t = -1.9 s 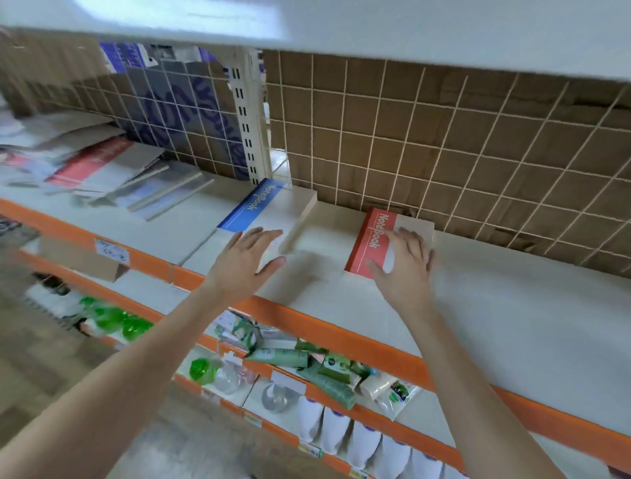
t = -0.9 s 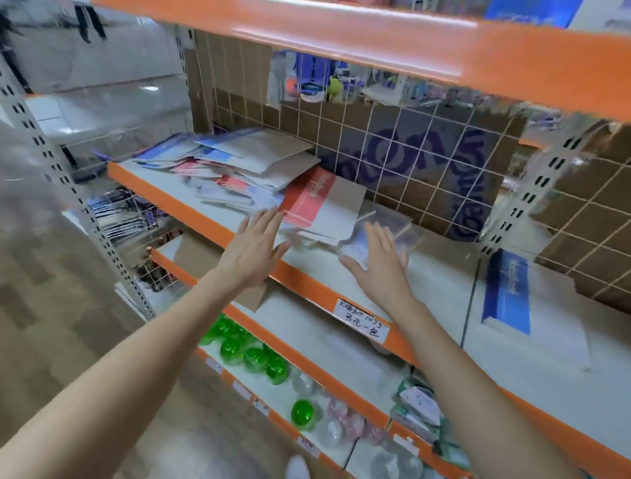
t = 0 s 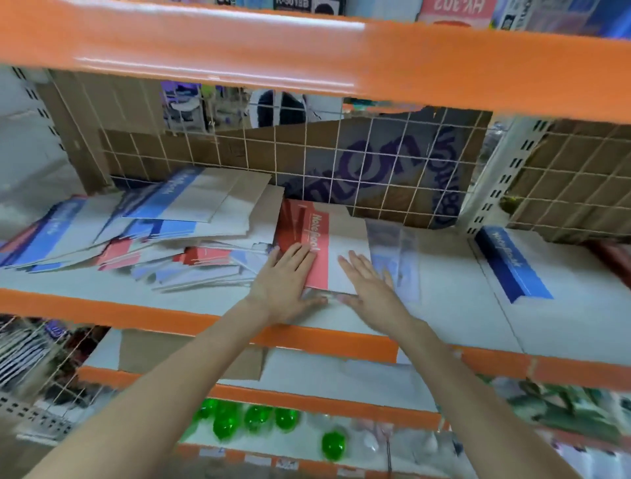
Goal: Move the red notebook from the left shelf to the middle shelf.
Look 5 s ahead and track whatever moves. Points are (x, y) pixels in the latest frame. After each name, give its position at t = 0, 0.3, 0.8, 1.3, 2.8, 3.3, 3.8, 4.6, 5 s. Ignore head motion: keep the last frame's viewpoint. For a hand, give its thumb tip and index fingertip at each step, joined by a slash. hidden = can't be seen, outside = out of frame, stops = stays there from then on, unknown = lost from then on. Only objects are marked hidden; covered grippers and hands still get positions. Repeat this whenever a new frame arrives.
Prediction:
red and white notebook: (333, 252) (343, 277) (472, 311) outside outside outside outside outside outside
left hand: (327, 294)/(313, 245) (303, 304)/(324, 266) (425, 342)/(461, 295) outside outside outside outside outside outside
right hand: (339, 293)/(340, 253) (379, 331)/(352, 280) (510, 377)/(496, 318) outside outside outside outside outside outside

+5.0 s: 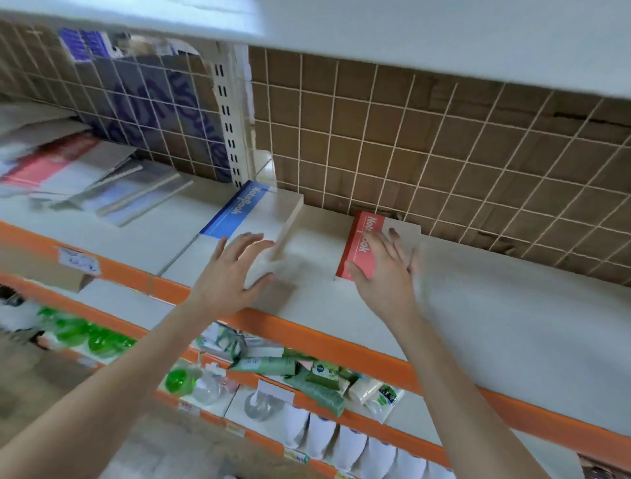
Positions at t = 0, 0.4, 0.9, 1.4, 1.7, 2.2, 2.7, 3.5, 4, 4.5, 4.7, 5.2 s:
red and white notebook: (71, 163) (71, 163) (71, 163) (72, 164) (83, 169) (68, 192) (119, 238) (354, 301) (381, 273) (382, 267) (383, 262) (386, 256)
left hand: (273, 274)/(268, 248) (74, 251)/(75, 225) outside (32, 183)/(45, 154) (45, 192)/(62, 161) (12, 202)/(37, 180) (61, 251)/(77, 225) (295, 318)/(331, 291) (354, 307)/(365, 270) (346, 294)/(345, 255) (349, 292)/(344, 256) (340, 278)/(344, 253)
right hand: (349, 258)/(364, 228) (165, 245)/(187, 209) (35, 208)/(67, 173) (37, 198)/(79, 155) (39, 200)/(86, 165) (61, 228)/(55, 187) (89, 302)/(91, 240) (357, 372)/(363, 310) (378, 313)/(404, 277) (386, 309)/(411, 268) (390, 305)/(414, 268) (403, 293)/(422, 268)

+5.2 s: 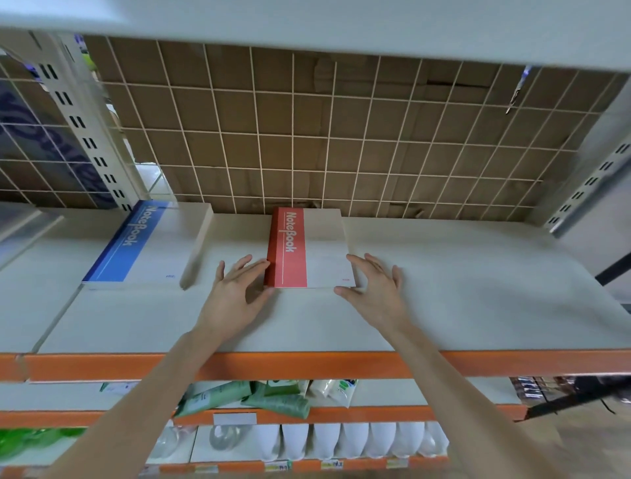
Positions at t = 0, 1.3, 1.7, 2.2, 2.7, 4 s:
left hand: (269, 286)/(268, 258) (153, 297)/(135, 251) outside outside outside outside
right hand: (336, 283)/(348, 252) (266, 271)/(278, 228) (7, 322)/(29, 263) outside outside outside

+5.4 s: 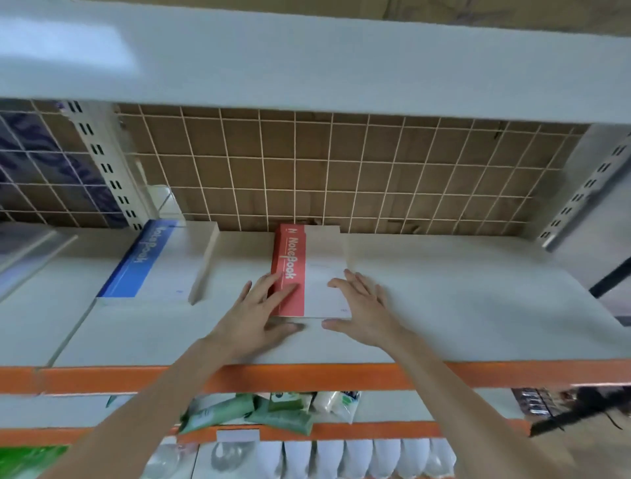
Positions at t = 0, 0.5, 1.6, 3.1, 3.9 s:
red and white notebook: (313, 276) (309, 271) (307, 251) stops
left hand: (300, 327)/(293, 278) (293, 315)/(274, 277) (291, 310)/(270, 257) outside outside
right hand: (321, 319)/(327, 282) (328, 313)/(335, 272) (327, 299)/(342, 254) outside outside

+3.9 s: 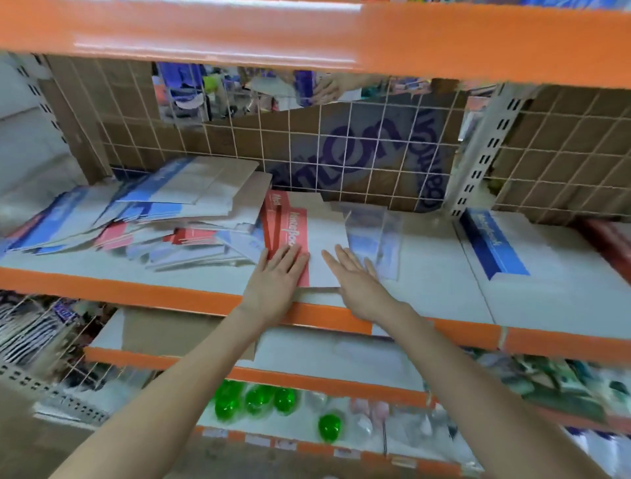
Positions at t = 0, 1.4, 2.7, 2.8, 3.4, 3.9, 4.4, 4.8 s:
red and white notebook: (313, 247) outside outside outside outside outside stops
left hand: (287, 275)/(306, 243) outside outside outside outside/(630, 261) outside/(615, 266) (520, 348)/(461, 298) (340, 317)/(303, 271)
right hand: (348, 284)/(326, 246) outside outside outside outside outside (526, 315)/(515, 260) (368, 299)/(371, 248)

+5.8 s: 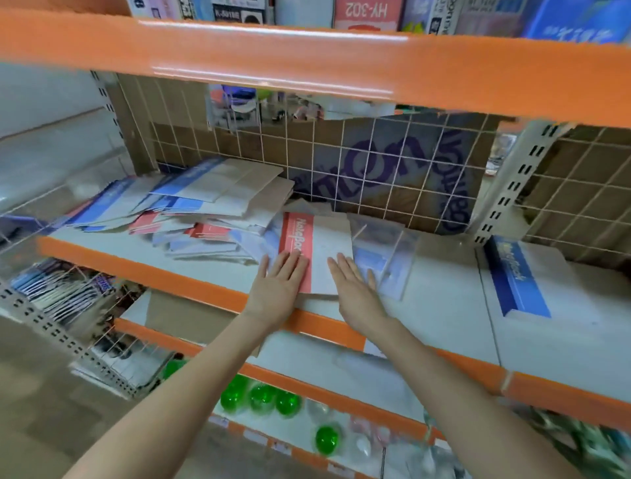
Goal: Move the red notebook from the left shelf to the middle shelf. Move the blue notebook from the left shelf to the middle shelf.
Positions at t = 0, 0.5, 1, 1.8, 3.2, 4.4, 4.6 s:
red and white notebook: (315, 253) (445, 311) outside outside outside hidden hidden
left hand: (291, 282)/(303, 248) (408, 344)/(442, 300) outside outside outside (281, 339)/(270, 294) (256, 292)/(266, 254)
right hand: (353, 293)/(332, 253) (491, 376)/(476, 309) outside outside outside (347, 337)/(360, 278) (299, 304)/(317, 252)

